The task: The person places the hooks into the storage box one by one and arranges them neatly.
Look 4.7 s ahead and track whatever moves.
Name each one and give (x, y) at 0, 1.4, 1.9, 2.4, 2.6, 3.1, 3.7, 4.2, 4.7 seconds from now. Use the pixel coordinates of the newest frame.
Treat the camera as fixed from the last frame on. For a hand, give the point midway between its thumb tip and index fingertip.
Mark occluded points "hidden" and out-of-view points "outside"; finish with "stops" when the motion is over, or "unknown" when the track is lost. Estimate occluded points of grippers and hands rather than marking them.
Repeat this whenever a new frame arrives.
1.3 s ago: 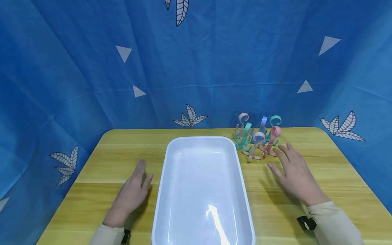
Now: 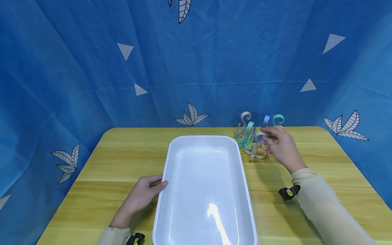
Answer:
beige plastic hook: (255, 148) (255, 147) (240, 141) (222, 144) (214, 146) (204, 150) (196, 154) (195, 158) (195, 158)
right hand: (263, 133) (259, 131) (242, 125) (220, 129) (212, 130) (200, 136) (192, 140) (194, 140) (206, 138)

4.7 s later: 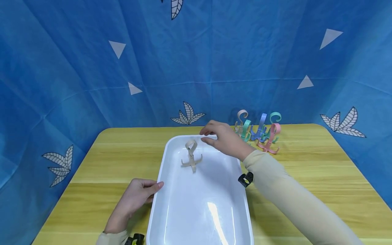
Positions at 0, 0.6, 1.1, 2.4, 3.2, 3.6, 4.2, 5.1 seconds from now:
right hand: (202, 138) (218, 139) (233, 136) (273, 122) (274, 123) (273, 124) (276, 125) (279, 129)

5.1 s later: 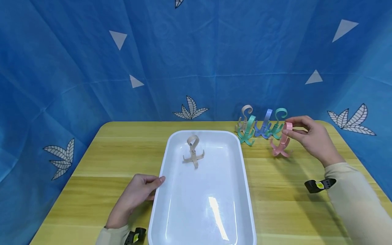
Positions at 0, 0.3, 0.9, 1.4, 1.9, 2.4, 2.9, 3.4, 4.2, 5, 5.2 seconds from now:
pink plastic hook: (284, 142) (282, 143) (280, 145) (276, 144) (271, 143) (262, 140) (249, 138) (229, 143) (220, 151) stops
right hand: (285, 125) (283, 127) (279, 129) (276, 130) (271, 129) (263, 127) (249, 125) (226, 132) (217, 141) (227, 134) (236, 128)

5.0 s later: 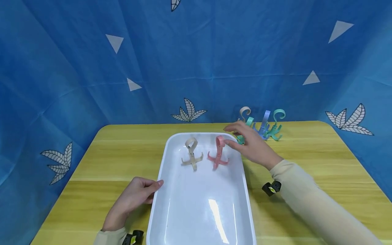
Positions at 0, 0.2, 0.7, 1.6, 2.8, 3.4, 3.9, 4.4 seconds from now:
green plastic hook: (247, 128) (247, 128) (247, 128) (245, 132) (251, 132) (256, 137) (255, 144) (246, 152)
right hand: (225, 136) (234, 130) (248, 120) (248, 121) (257, 119) (264, 123) (263, 129) (254, 140)

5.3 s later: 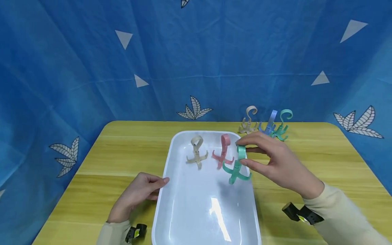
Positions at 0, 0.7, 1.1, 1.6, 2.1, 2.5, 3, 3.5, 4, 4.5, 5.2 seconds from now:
green plastic hook: (238, 166) (216, 173) (206, 177) (201, 182) stops
right hand: (240, 154) (214, 160) (203, 164) (198, 168) (207, 166) (218, 160) (235, 150) (263, 133) (278, 125) (292, 111) (287, 109)

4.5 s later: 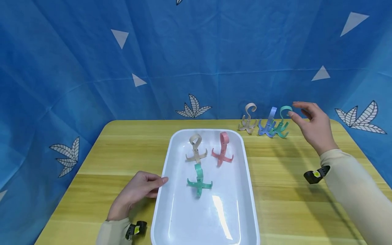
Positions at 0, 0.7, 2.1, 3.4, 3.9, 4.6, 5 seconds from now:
green plastic hook: (282, 123) (283, 123) (295, 123) (297, 141) (290, 144) (282, 148) (280, 152)
right hand: (291, 108) (287, 106) (303, 106) (308, 122) (301, 126) (293, 132) (289, 135)

